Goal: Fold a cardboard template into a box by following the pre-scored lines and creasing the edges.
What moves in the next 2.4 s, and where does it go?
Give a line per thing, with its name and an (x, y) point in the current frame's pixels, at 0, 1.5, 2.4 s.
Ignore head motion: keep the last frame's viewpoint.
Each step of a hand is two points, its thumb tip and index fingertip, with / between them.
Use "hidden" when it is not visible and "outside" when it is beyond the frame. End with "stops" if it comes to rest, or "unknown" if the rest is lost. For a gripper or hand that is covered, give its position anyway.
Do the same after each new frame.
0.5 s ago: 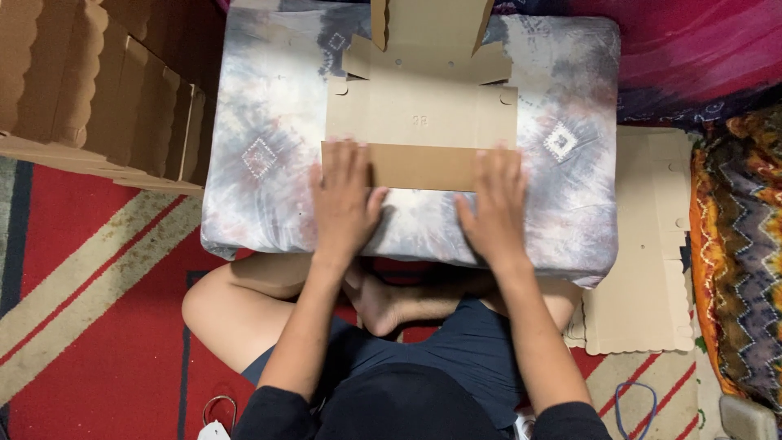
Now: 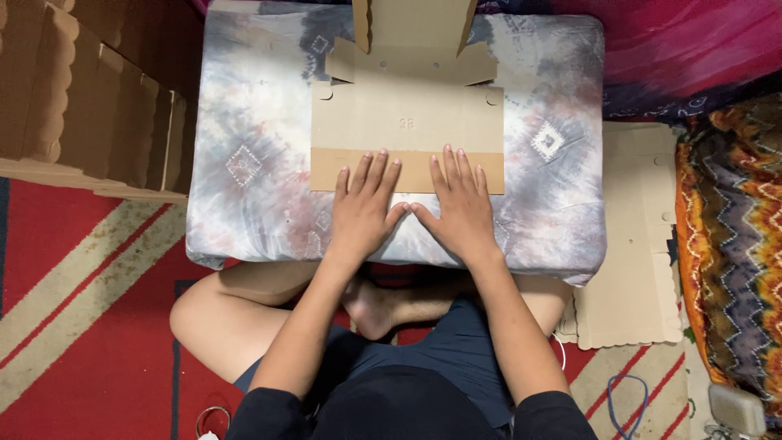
left hand: (408, 206)/(398, 163) (414, 198)/(400, 153) (340, 189)/(313, 149)
right hand: (411, 207)/(430, 159) (417, 198)/(435, 151) (476, 188)/(492, 151)

